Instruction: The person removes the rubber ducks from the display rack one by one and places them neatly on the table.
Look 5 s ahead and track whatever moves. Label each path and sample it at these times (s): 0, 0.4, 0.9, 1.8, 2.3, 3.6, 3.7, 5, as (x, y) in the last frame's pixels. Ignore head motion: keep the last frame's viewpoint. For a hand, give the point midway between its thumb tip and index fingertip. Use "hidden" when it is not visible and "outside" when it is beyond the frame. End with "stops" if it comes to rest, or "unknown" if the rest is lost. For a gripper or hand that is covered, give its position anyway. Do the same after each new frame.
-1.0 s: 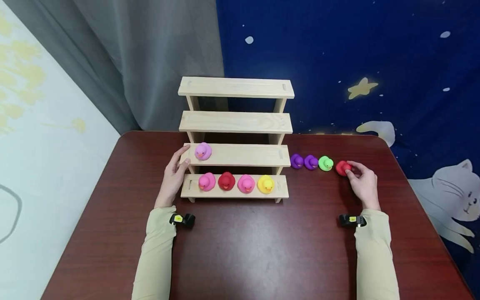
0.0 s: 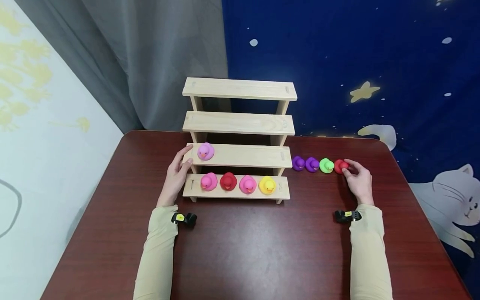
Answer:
right hand: (342, 164) (343, 162) (336, 158) (283, 155) (262, 152) (203, 151) stops

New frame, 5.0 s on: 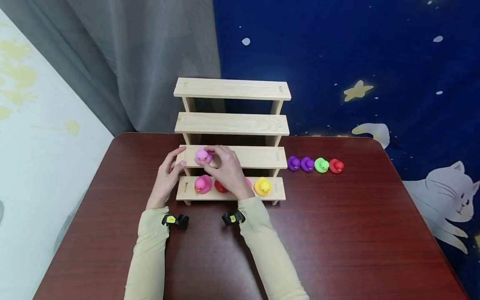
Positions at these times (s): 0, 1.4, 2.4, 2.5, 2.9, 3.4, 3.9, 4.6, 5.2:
pale lilac-pink rubber duck: (203, 156) (233, 156) (267, 159) (272, 159) (285, 156) (303, 159) (315, 162) (334, 167) (356, 171)
right hand: (198, 156) (230, 156) (265, 159) (269, 159) (284, 157) (303, 159) (316, 163) (336, 168) (357, 172)

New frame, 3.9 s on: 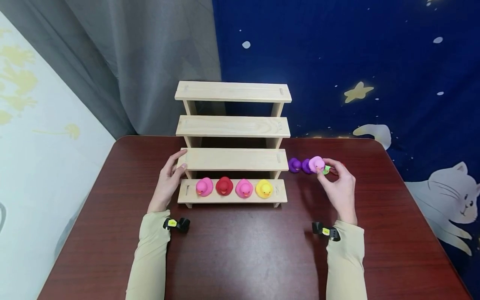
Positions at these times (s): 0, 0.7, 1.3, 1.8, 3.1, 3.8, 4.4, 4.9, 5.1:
pale lilac-pink rubber duck: (317, 164) (336, 169) (357, 172) (358, 173) (351, 168) stops
left hand: (181, 157) (181, 157) (181, 157) (181, 157) (182, 157) (179, 158) (173, 168) (172, 177) (173, 181)
right hand: (317, 165) (337, 170) (359, 174) (360, 173) (353, 167) (351, 163) (325, 166) (309, 171) (301, 174)

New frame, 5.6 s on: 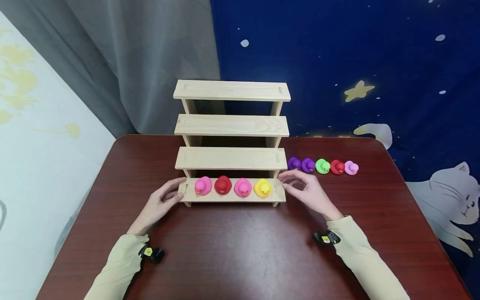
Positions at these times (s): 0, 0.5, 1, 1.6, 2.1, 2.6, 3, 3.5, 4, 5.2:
yellow rubber duck: (263, 188) (262, 188) (263, 188) (273, 188) (283, 187) (292, 185) (295, 184) (295, 183) (295, 181) (295, 179)
right hand: (278, 182) (263, 188) (262, 190) (273, 189) (284, 188) (292, 185) (295, 184) (296, 183) (295, 181) (291, 178)

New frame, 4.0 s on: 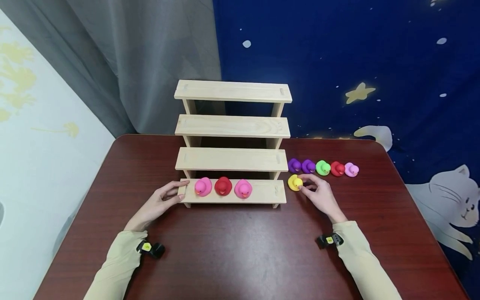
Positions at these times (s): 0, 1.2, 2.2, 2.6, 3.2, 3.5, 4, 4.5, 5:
bright pink rubber duck: (243, 189) (243, 189) (243, 189) (243, 189) (242, 189) (243, 189) (247, 191) (252, 191) (256, 192)
right hand: (295, 182) (292, 179) (259, 188) (246, 189) (240, 189) (241, 189) (244, 191) (251, 192) (255, 193)

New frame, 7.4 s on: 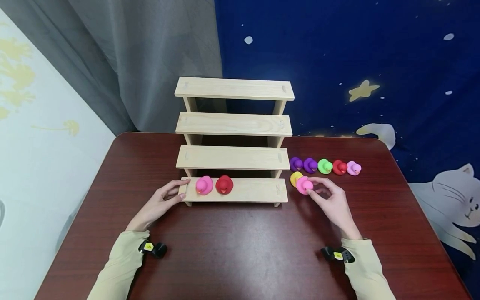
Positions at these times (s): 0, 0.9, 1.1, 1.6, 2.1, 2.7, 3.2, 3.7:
bright pink rubber duck: (305, 185) (313, 183) (313, 184) (313, 181) stops
right hand: (305, 186) (314, 184) (313, 183) (313, 181) (314, 178) (303, 179) (283, 178) (270, 182)

